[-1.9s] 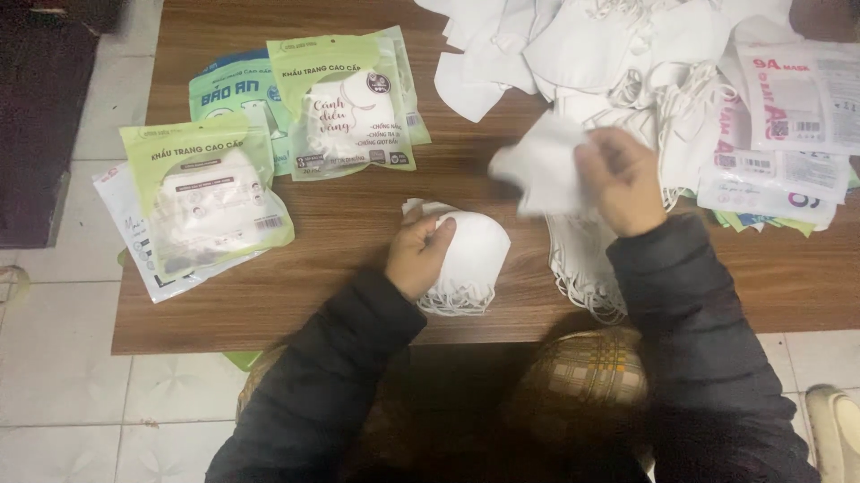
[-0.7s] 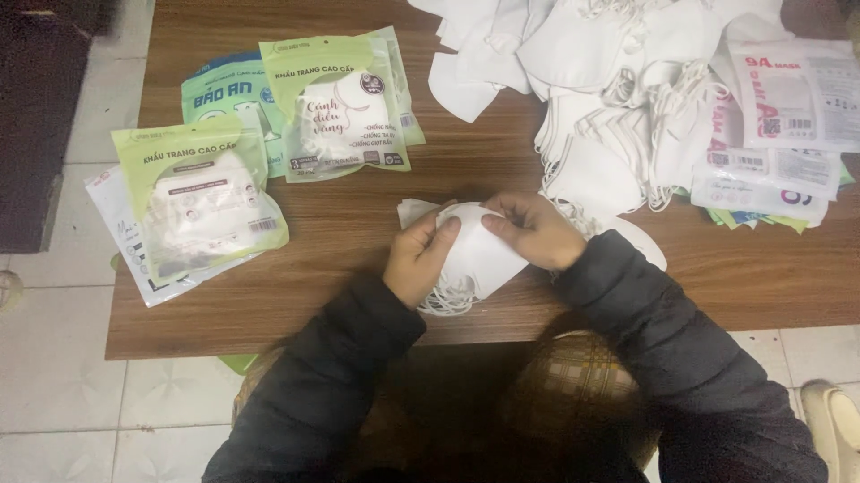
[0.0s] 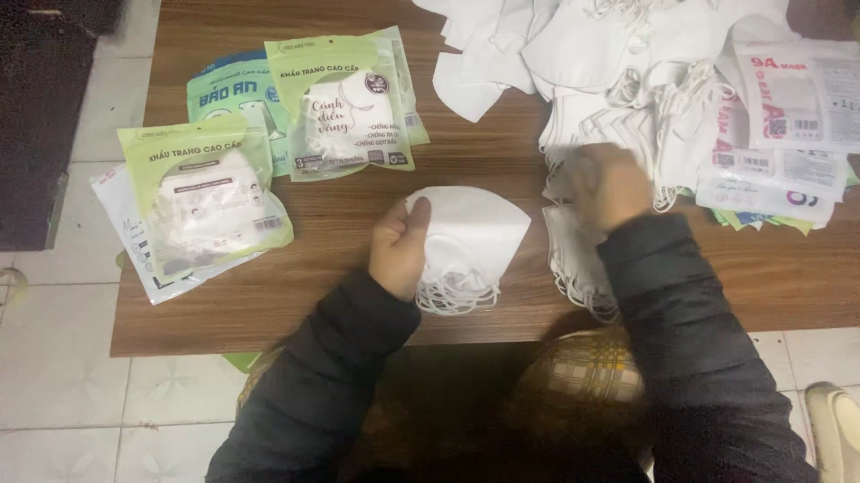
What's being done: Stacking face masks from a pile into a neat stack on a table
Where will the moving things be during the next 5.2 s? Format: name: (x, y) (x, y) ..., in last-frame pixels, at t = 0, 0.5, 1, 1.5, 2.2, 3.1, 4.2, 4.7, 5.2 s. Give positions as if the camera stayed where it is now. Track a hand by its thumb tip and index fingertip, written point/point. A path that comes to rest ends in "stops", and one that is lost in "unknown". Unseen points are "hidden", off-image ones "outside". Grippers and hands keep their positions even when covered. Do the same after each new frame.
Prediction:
white face mask: hidden (591, 165) (588, 155) (510, 239) (486, 245) hidden hidden hidden hidden
white face mask: hidden hidden hidden hidden hidden (578, 157) (493, 239) (483, 250) hidden
left hand: (426, 197)/(440, 199) (433, 201)/(444, 207) (431, 208)/(441, 200) (436, 203)/(447, 199) (429, 205)/(452, 207) (449, 214)/(460, 216) (442, 211)/(456, 215) (453, 209)/(463, 218) (437, 202)/(441, 202)
right hand: (576, 177)/(578, 153) (611, 177)/(607, 165) (620, 137)/(625, 137) (516, 219)/(507, 211) (489, 218)/(492, 209) (591, 171)/(587, 138) (498, 216)/(495, 203) (485, 231)/(486, 212) (607, 200)/(610, 180)

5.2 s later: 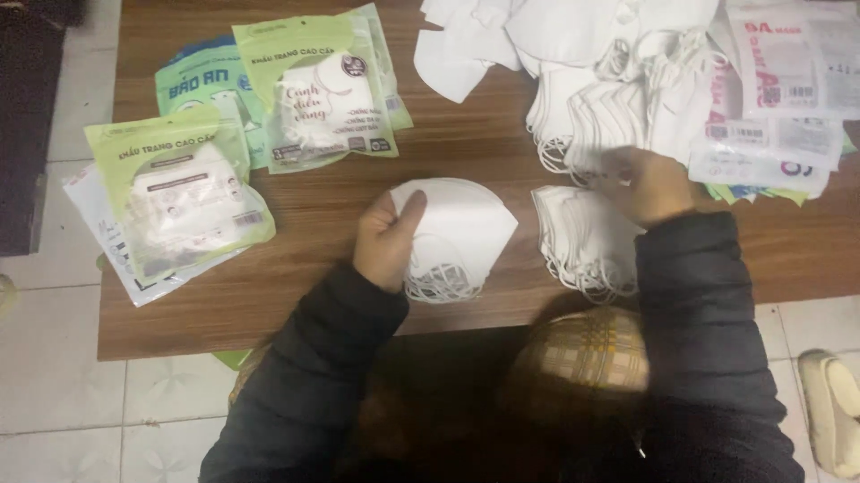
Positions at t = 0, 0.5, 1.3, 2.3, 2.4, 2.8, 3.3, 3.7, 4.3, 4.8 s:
stack of white face masks: (454, 228) (446, 212) (448, 202) (457, 222) (457, 221) (445, 226) (458, 236) (468, 237) (457, 214) (462, 213)
small pile of white face masks: (586, 236) (624, 211) (655, 98) (626, 84) stops
white face mask: hidden hidden hidden (590, 139) (594, 128) (508, 210) (482, 226) hidden hidden hidden
left hand: (424, 190)/(429, 190) (413, 174)/(414, 173) (417, 167)/(419, 163) (427, 201)/(429, 180) (427, 201)/(430, 182) (427, 186)/(439, 184) (447, 199)/(449, 194) (447, 206)/(447, 203) (419, 195)/(427, 188) (425, 188)/(430, 180)
right hand: (600, 180)/(603, 159) (596, 229)/(607, 190) (592, 135)/(623, 88) (618, 130)/(623, 121) (621, 123)/(627, 113) (514, 178)/(517, 156) (488, 191)/(487, 177) (590, 152)/(617, 115) (598, 145)/(611, 122) (607, 140)/(608, 123)

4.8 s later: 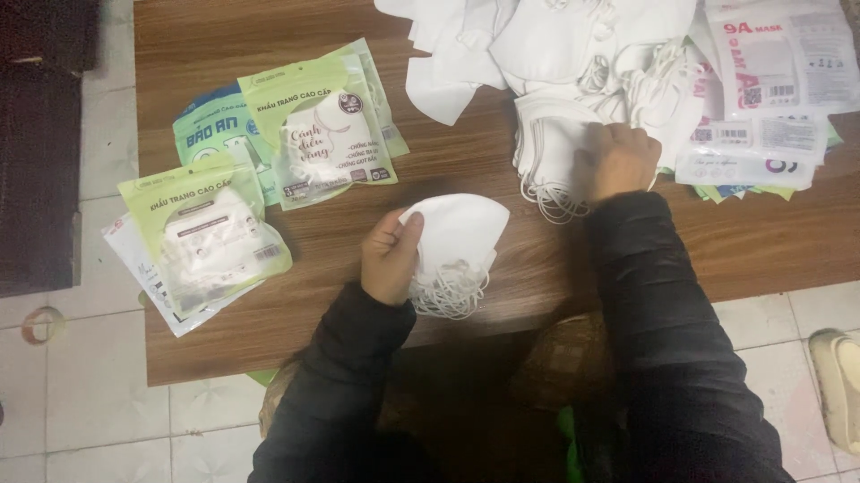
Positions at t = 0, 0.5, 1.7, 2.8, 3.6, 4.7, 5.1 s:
white face mask: (570, 150) (570, 135) (451, 235) hidden hidden hidden hidden
white face mask: hidden hidden hidden (547, 142) (459, 239) hidden hidden
right hand: (591, 150)/(591, 134) (590, 124)/(602, 115) (449, 223)/(457, 175) (569, 128)/(576, 120) (505, 172)/(516, 149) (584, 149)/(589, 131) (576, 145)/(585, 127)

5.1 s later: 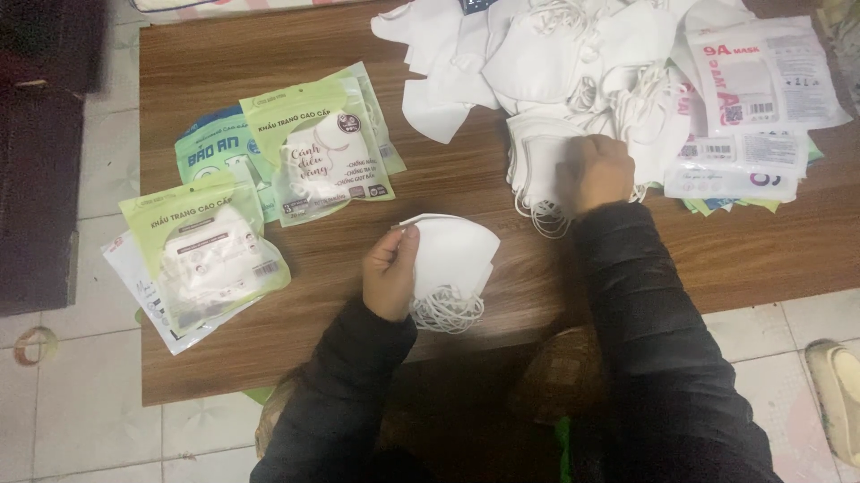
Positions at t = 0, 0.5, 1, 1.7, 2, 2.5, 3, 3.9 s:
white face mask: hidden (559, 166) (551, 164) (464, 255) (460, 264) hidden hidden hidden
white face mask: hidden hidden hidden hidden hidden (537, 186) (541, 176) (468, 263)
right hand: (567, 164)/(575, 146) (570, 166)/(574, 150) (570, 155)/(582, 133) (461, 237)/(461, 226) (454, 245)/(452, 234) (540, 190)/(546, 161) (546, 170)/(549, 157) (459, 244)/(459, 236)

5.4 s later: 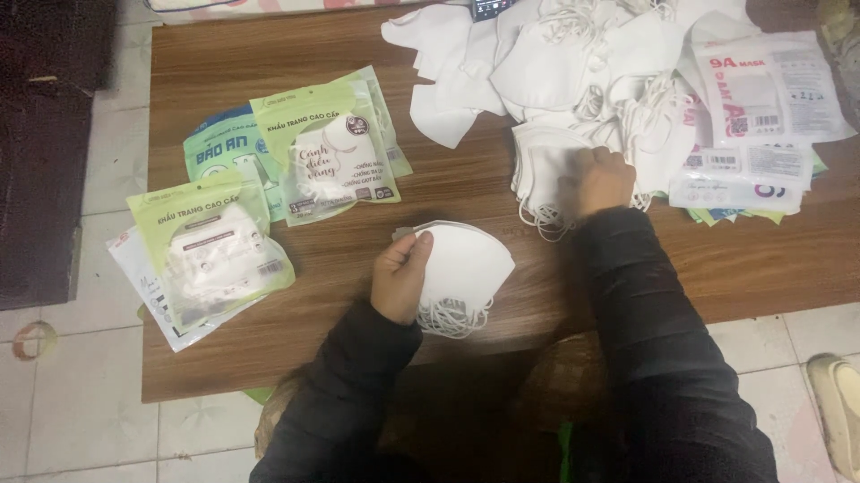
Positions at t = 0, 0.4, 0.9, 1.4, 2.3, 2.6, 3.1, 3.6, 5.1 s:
stack of white face masks: (462, 263) (463, 263) (448, 263) (457, 265) (458, 273) (421, 249) (383, 231) (388, 236) (425, 251)
bundle of white face masks: (450, 310) (450, 310) (450, 310) (450, 310) (450, 310) (456, 286) (440, 302) (471, 199) (481, 138)
white face mask: (559, 174) (554, 173) (499, 238) (473, 262) hidden hidden hidden hidden hidden
left hand: (429, 233)/(438, 235) (428, 235)/(437, 235) (423, 235)/(433, 234) (430, 236)/(439, 232) (435, 249)/(436, 253) (390, 225)/(397, 224) (336, 210)/(345, 210) (346, 212)/(354, 212) (385, 224)/(392, 222)
right hand: (570, 181)/(578, 160) (562, 167)/(567, 155) (506, 212)/(503, 208) (471, 241)/(474, 242) (480, 214)/(479, 215) (460, 243)/(460, 224) (420, 299)/(427, 246) (473, 205)/(488, 165) (554, 154)/(562, 134)

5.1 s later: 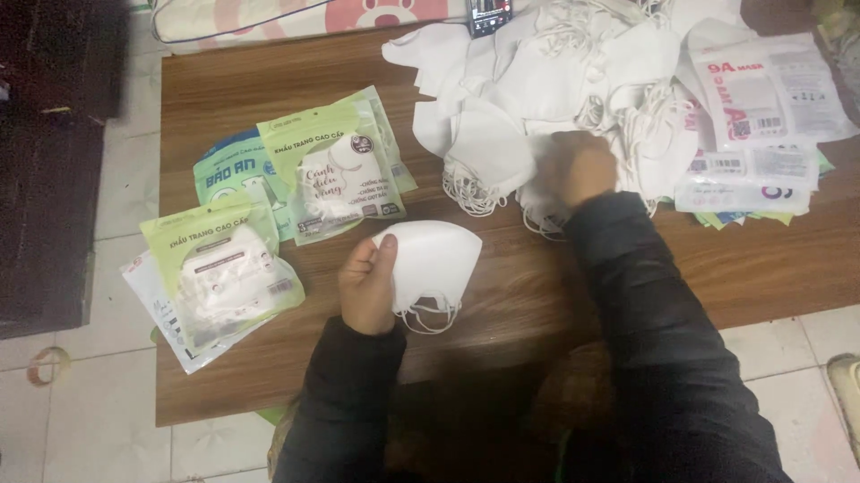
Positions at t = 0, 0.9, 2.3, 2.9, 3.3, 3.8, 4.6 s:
white face mask: hidden (561, 176) (456, 266) hidden hidden hidden hidden
white face mask: hidden hidden hidden hidden hidden (559, 176) (455, 248)
left hand: (390, 238)/(397, 236) (400, 237)/(406, 234) (416, 243)/(421, 239) (412, 244)/(416, 239) (415, 243)/(419, 239) (416, 243)/(421, 239) (401, 238)/(407, 231)
right hand: (553, 162)/(561, 142) (579, 178)/(579, 159) (457, 246)/(460, 244) (488, 192)/(486, 191) (558, 183)/(571, 152) (562, 178)/(568, 167) (462, 239)/(468, 203)

